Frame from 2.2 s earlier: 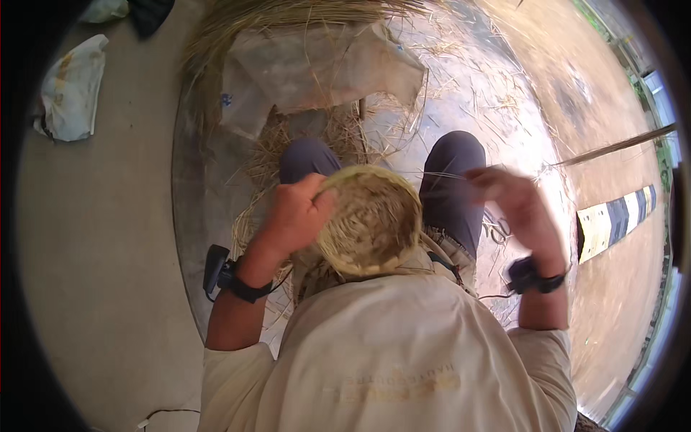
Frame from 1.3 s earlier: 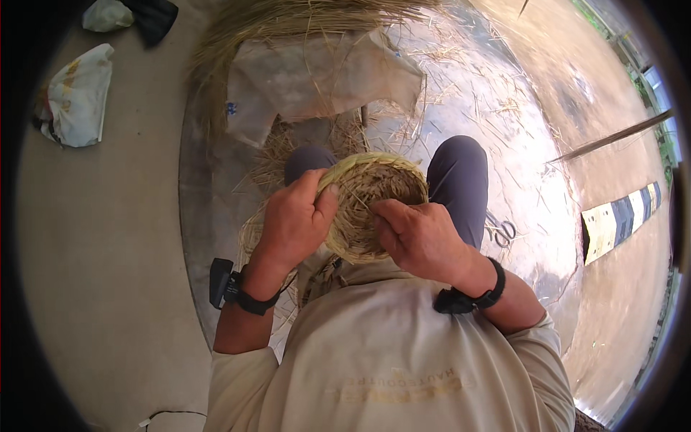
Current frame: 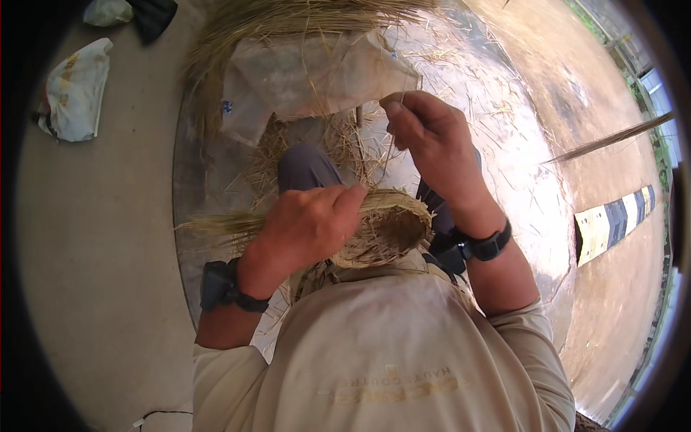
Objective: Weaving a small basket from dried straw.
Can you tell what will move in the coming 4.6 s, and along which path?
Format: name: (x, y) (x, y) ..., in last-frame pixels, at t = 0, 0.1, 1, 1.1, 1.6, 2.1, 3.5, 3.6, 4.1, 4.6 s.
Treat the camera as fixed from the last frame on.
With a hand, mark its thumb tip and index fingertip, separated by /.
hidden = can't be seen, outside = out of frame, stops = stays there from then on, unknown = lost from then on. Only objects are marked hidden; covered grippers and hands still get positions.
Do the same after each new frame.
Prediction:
small woven straw basket: (378, 228) (367, 221) (205, 206) (242, 208) (358, 237) (365, 238) (356, 229) (346, 217) (355, 207) (363, 205)
long metal needle with thread: (387, 114) (388, 123) (382, 162) (382, 165) (380, 177) (419, 104) (396, 250) (444, 180) (349, 208) (344, 205)
left hand: (349, 215)/(356, 191) (338, 206)/(343, 181) (177, 198)/(173, 190) (211, 197)/(207, 179) (328, 211)/(347, 180) (338, 210)/(356, 184) (324, 205)/(320, 198) (310, 194)/(307, 191) (316, 190)/(311, 183) (323, 191)/(319, 180)
right hand: (391, 113)/(387, 117) (371, 143)/(365, 132) (608, 211)/(611, 209) (588, 187)/(586, 177) (395, 195)/(385, 197) (419, 115)/(396, 131) (403, 241)/(401, 236) (474, 178)/(469, 170) (364, 227)/(361, 218) (353, 218)/(354, 222)

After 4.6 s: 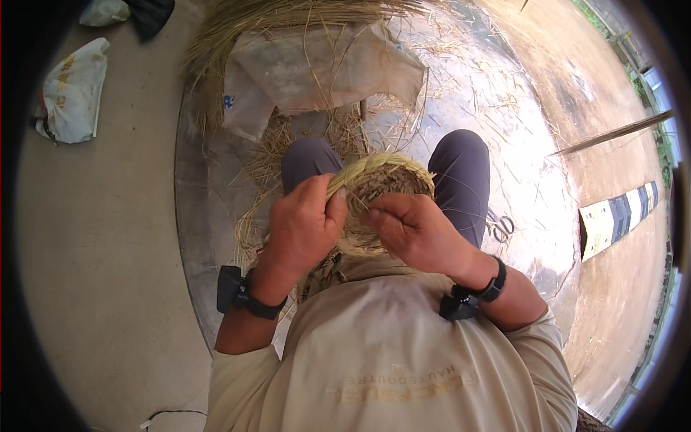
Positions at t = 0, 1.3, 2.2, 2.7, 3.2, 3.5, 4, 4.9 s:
small woven straw basket: (379, 205) (362, 205) (296, 209) (375, 236) (378, 239) (376, 239) (386, 240) (304, 174)
long metal needle with thread: (361, 205) (443, 188) (436, 196) (434, 199) (478, 101) (496, 129) hidden hidden
left hand: (337, 190)/(333, 179) (327, 187)/(331, 166) (255, 189)/(257, 172) (344, 201)/(364, 169) (349, 204)/(372, 177) (340, 208)/(348, 184) (339, 208)/(347, 190) (263, 162)/(260, 161)
right hand: (371, 219)/(371, 223) (503, 100)/(466, 92) (554, 159)/(547, 142) (440, 229)/(425, 228) (457, 98)/(439, 113) (472, 147)/(461, 166) (398, 87)/(374, 87) (598, 175)/(595, 159)

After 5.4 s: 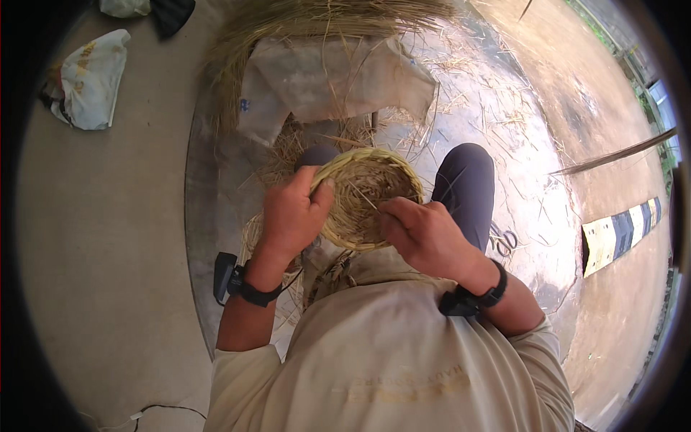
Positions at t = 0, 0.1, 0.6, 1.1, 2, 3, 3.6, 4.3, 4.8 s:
small woven straw basket: (366, 199) (371, 203) (388, 206) (379, 213) (281, 190) (328, 220) (326, 225) (321, 224) (244, 180)
long metal needle with thread: (368, 201) (365, 200) (355, 180) (343, 158) (529, 197) (405, 208) (398, 210) (428, 207) (472, 227)
left hand: (327, 182)/(322, 171) (331, 185)/(325, 174) (348, 193)/(344, 179) (346, 199)/(345, 179) (252, 173)/(246, 161) (301, 189)/(298, 177) (303, 194)/(299, 181) (293, 193)/(291, 182) (213, 166)/(205, 162)
right hand: (390, 229)/(388, 220) (379, 223)/(378, 214) (373, 208)/(375, 206) (380, 203)/(389, 204) (537, 193)/(529, 181) (410, 216)/(421, 220) (403, 228)/(418, 230) (434, 201)/(452, 215) (491, 234)/(497, 222)

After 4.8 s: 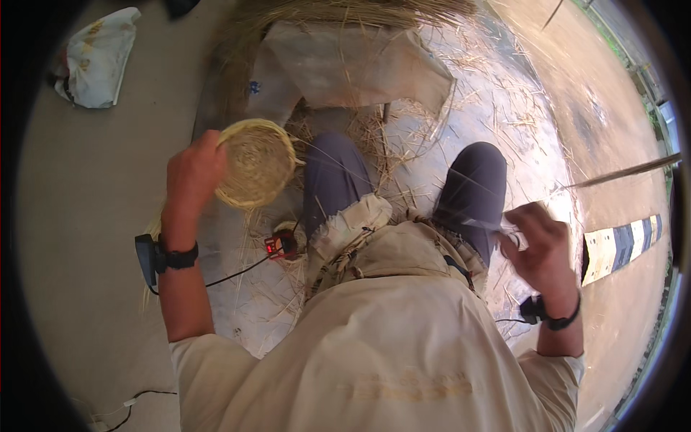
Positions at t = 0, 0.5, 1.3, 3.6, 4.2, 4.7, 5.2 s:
small woven straw basket: (253, 163) (228, 186) (390, 231) (342, 170) (385, 186) (403, 191) (384, 196)
long metal needle with thread: (486, 226) (450, 197) (388, 154) hidden (372, 177) (368, 152) (364, 127)
left hand: (222, 146)/(214, 143) (199, 170)/(194, 168) (359, 197)/(381, 165) (310, 152)/(307, 150) (347, 164)/(343, 153) (358, 170)/(355, 156) (365, 177)/(364, 162)
right hand: (504, 235)/(511, 223) (600, 185)/(600, 185) (405, 178)/(392, 167) (570, 162)/(563, 148) (384, 202)/(387, 193) (383, 184)/(386, 187) (390, 163)/(399, 166)

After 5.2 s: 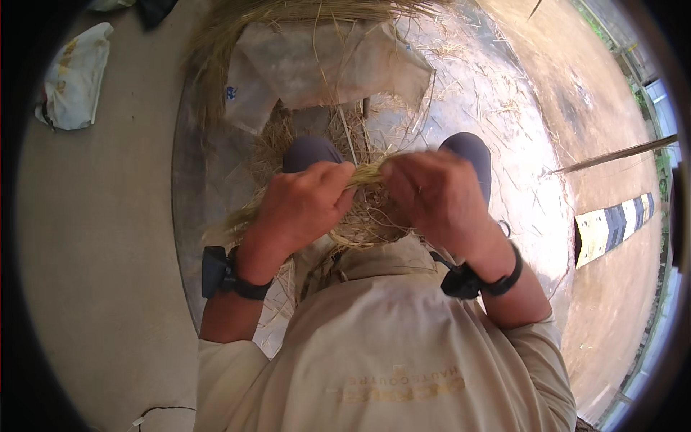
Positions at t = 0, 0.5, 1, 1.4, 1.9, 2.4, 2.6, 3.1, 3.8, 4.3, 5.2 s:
small woven straw basket: (373, 205) (381, 219) (224, 190) (256, 210) (364, 235) (371, 238) (369, 236) (378, 238) (370, 228) (303, 156) (379, 199)
long metal needle with thread: (348, 135) (369, 132) (389, 156) (400, 170) (410, 183) (431, 88) (378, 182) (376, 219) (371, 280) hidden hidden
left hand: (352, 186)/(350, 172) (351, 199)/(354, 184) (192, 177)/(187, 169) (224, 193)/(218, 183) (332, 201)/(350, 174) (343, 205)/(364, 181) (335, 205)/(347, 182) (344, 202)/(346, 188) (340, 194)/(330, 191) (259, 148)/(256, 146) (336, 186)/(328, 179)
right hand: (377, 173)/(386, 175) (377, 131)/(370, 130) (589, 166)/(585, 159) (589, 167)/(586, 161) (416, 199)/(413, 204) (415, 102)/(395, 116) (395, 195)/(405, 189) (449, 109)/(432, 114) (380, 263)/(370, 252) (588, 200)/(580, 191) (365, 210)/(365, 202)

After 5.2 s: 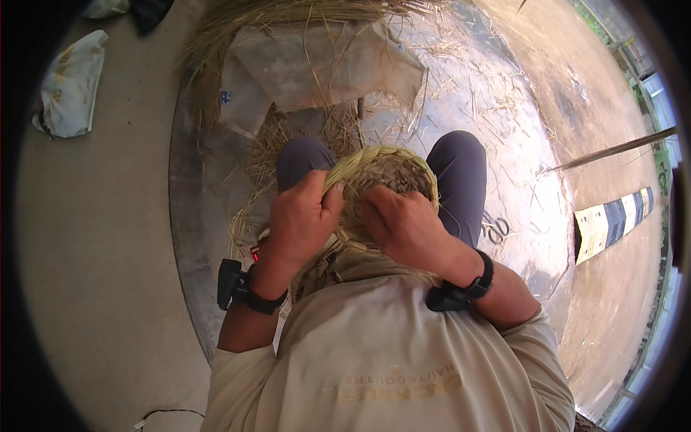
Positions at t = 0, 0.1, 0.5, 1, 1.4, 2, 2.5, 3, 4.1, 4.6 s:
small woven straw basket: (380, 200) (385, 203) (382, 200) (382, 215) (335, 203) (206, 224) (228, 226) (350, 238) (357, 237) (358, 224)
long metal needle with thread: hidden hidden hidden hidden hidden hidden hidden (366, 168) (367, 186) (301, 303)
left hand: (336, 188)/(328, 181) (342, 190)/(333, 183) (335, 181)/(331, 167) (358, 198)/(347, 197) (302, 186)/(296, 177) (180, 211)/(173, 209) (198, 214)/(191, 210) (318, 207)/(332, 178) (322, 207)/(325, 190) (326, 200)/(329, 177)
right hand: (366, 212)/(366, 204) (363, 205)/(365, 201) (362, 200)/(365, 201) (361, 108)/(365, 116) (513, 90)/(493, 57) (625, 192)/(625, 183) (620, 177)/(621, 163) (379, 187)/(369, 195) (381, 191)/(384, 191) (318, 281)/(300, 269)

